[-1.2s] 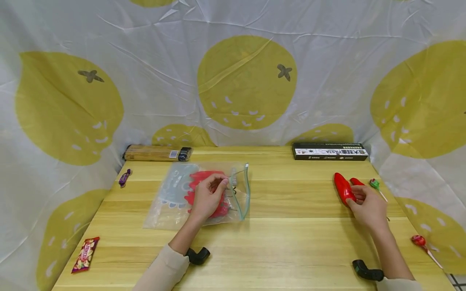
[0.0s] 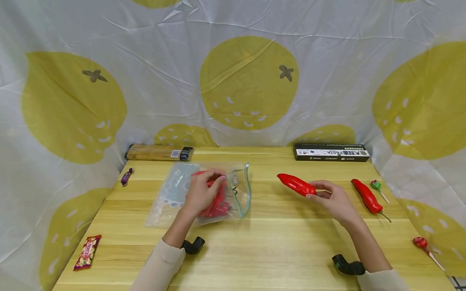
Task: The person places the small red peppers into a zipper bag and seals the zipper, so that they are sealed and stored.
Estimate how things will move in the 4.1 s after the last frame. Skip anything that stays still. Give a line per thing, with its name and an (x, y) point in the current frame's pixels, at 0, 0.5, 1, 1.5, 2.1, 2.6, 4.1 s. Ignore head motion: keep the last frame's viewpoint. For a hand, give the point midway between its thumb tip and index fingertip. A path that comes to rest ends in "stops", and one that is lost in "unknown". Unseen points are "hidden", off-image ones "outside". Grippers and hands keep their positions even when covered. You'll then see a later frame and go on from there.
small red pepper: (297, 185) (250, 180) (231, 177) (230, 179) (231, 182) (224, 179) hidden
right hand: (304, 190) (259, 182) (242, 176) (245, 176) (254, 180) (244, 173) (362, 194)

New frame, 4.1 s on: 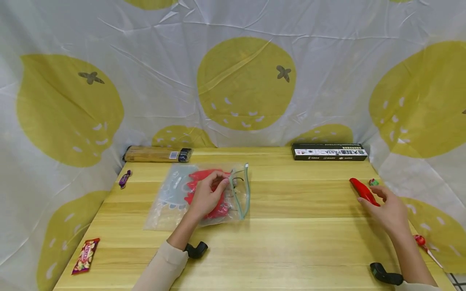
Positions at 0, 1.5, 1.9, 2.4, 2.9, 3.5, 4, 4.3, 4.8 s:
small red pepper: (365, 193) (248, 191) (233, 191) (225, 187) (227, 191) (223, 192) hidden hidden hidden
left hand: (224, 180) (224, 179) (223, 179) (223, 178) (220, 178) (219, 178) (219, 176) stops
right hand: (360, 193) (258, 192) (238, 190) (232, 185) (255, 181) (250, 186) (239, 181) (247, 183) (243, 190)

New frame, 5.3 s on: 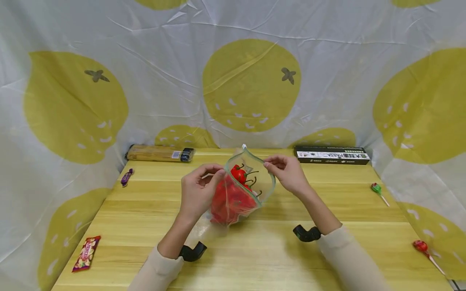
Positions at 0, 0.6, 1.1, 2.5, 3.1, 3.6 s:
clear zipper bag: (229, 197) (257, 202) (254, 202) (251, 193) (251, 187) (254, 191)
left hand: (220, 172) (241, 175) (221, 154) (207, 140) (194, 145) (221, 152)
right hand: (260, 164) (254, 146) (262, 147) (263, 150) (306, 150) (250, 154)

